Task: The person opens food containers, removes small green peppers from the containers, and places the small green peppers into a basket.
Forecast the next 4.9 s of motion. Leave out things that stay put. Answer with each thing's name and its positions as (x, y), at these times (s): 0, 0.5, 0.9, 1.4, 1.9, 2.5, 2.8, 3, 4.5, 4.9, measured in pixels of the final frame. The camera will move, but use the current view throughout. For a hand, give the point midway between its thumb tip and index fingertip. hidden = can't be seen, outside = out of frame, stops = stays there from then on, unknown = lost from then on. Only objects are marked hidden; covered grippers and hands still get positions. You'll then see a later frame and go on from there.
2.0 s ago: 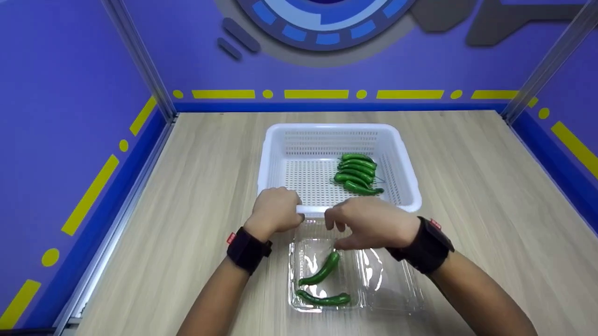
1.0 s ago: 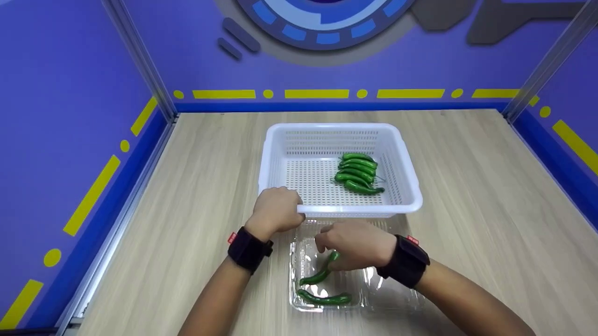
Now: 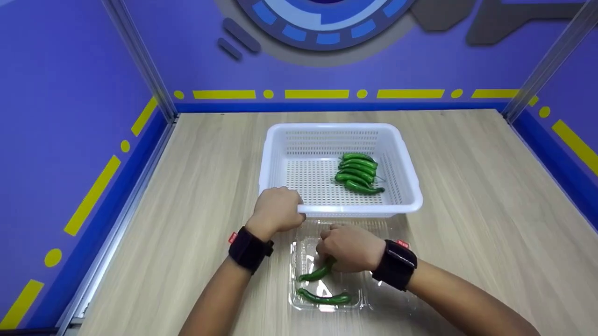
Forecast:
small green pepper: (321, 272) (322, 271) (321, 270) (319, 269) (320, 258) (322, 249) (325, 246) (328, 242) (354, 196) (360, 190)
right hand: (332, 266) (331, 267) (330, 268) (334, 265) (333, 258) (335, 253) (337, 248) (340, 245) (363, 201) (369, 195)

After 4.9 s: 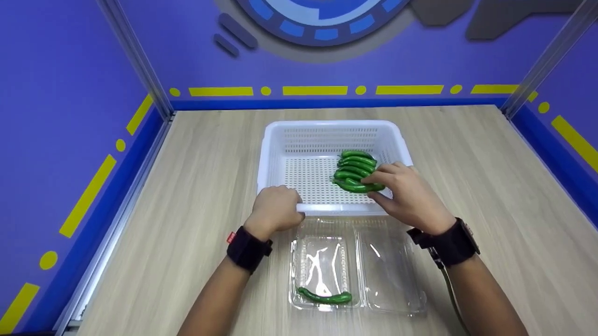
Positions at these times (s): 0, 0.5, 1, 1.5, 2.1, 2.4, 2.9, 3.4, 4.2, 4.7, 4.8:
right hand: (368, 193) (370, 192) (371, 190) (369, 193) (368, 187) (370, 186) (375, 180) (377, 184) (375, 185) stops

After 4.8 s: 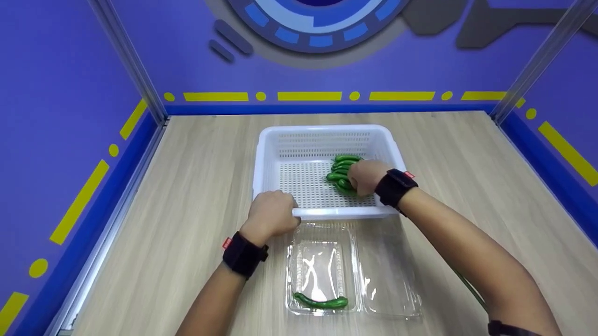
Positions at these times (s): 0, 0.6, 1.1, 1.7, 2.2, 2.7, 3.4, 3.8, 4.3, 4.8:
right hand: (366, 191) (366, 198) (360, 184) (363, 175) (358, 172) (354, 179) (354, 186) (347, 203) (330, 253) (323, 272)

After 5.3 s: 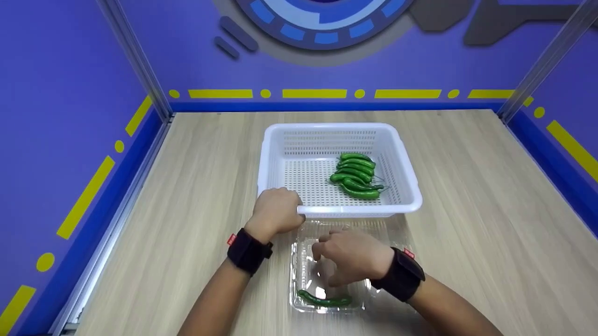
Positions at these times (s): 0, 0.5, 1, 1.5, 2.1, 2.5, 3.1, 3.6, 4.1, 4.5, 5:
small green pepper: (325, 302) (325, 302) (323, 300) (323, 299) (321, 299) (321, 292) (322, 293) (324, 289) (325, 284) (324, 267) (326, 246)
right hand: (328, 272) (329, 280) (333, 287) (328, 284) (325, 299) (334, 296) (337, 296) (330, 287) (336, 286) (335, 269) (335, 250)

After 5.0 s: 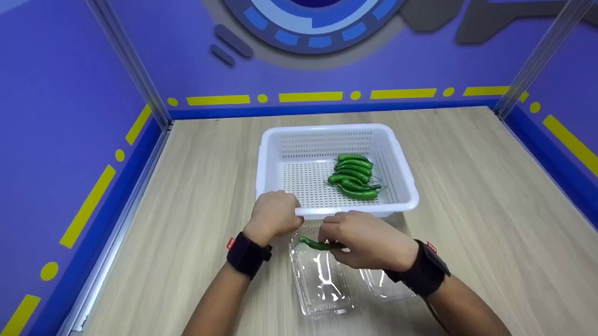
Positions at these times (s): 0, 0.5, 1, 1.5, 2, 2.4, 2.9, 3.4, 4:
small green pepper: (324, 246) (332, 228) (342, 210) (351, 197) (357, 185) (358, 179) (357, 175) (358, 181) (359, 190)
right hand: (333, 250) (341, 234) (348, 216) (356, 204) (363, 191) (364, 186) (360, 179) (366, 184) (373, 190)

